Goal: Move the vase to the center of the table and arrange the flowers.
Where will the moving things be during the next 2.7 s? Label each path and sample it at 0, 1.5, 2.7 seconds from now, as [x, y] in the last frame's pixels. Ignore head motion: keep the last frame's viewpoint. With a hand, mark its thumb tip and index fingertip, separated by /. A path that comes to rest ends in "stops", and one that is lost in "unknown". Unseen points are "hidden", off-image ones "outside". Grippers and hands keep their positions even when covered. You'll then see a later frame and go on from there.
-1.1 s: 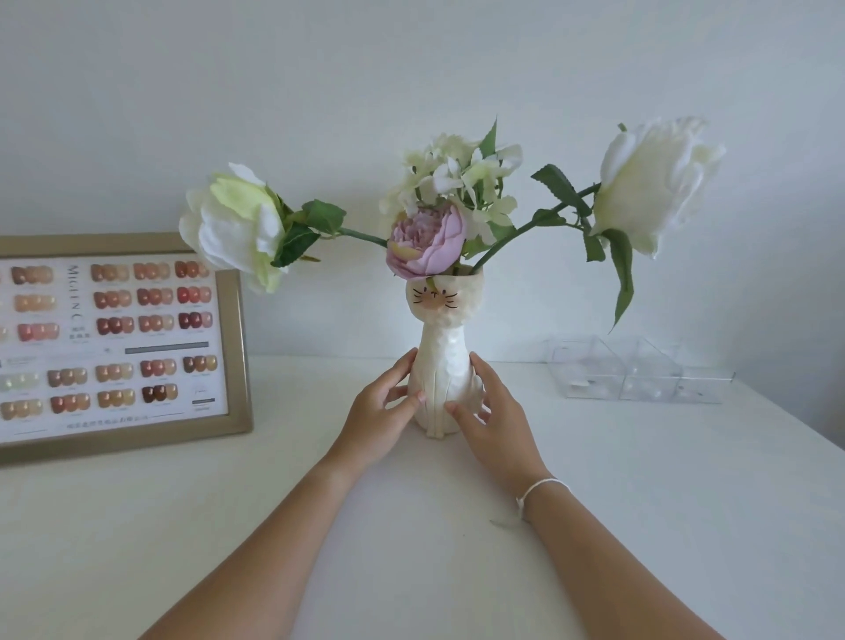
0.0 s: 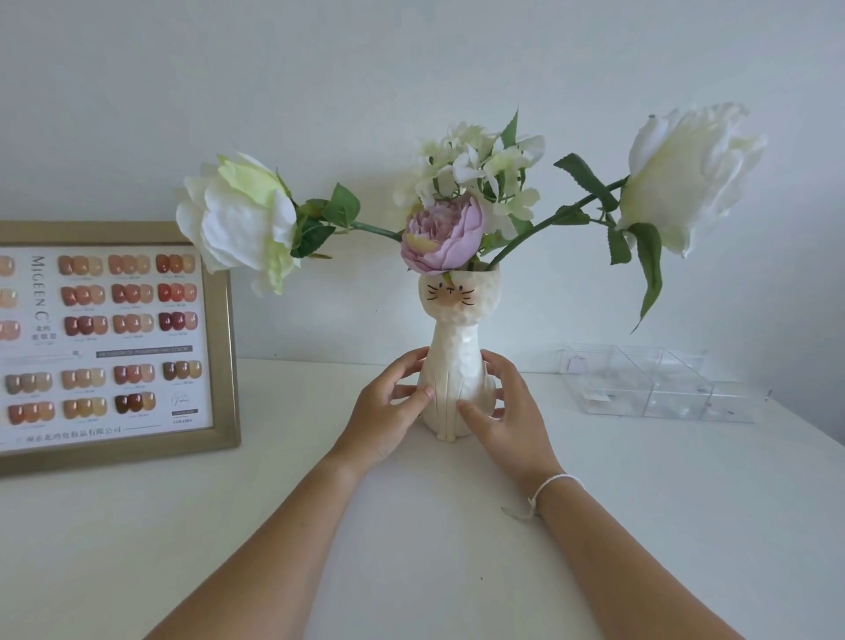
white rose with green-tinted petals: [242, 222] [242, 222] [334, 213]
large cream-white rose: [687, 175] [687, 175] [554, 223]
left hand: [436, 387]/[439, 351] [400, 433]/[402, 384] [344, 235]/[308, 183]
right hand: [459, 403]/[471, 355] [480, 448]/[507, 391] [528, 285]/[560, 207]

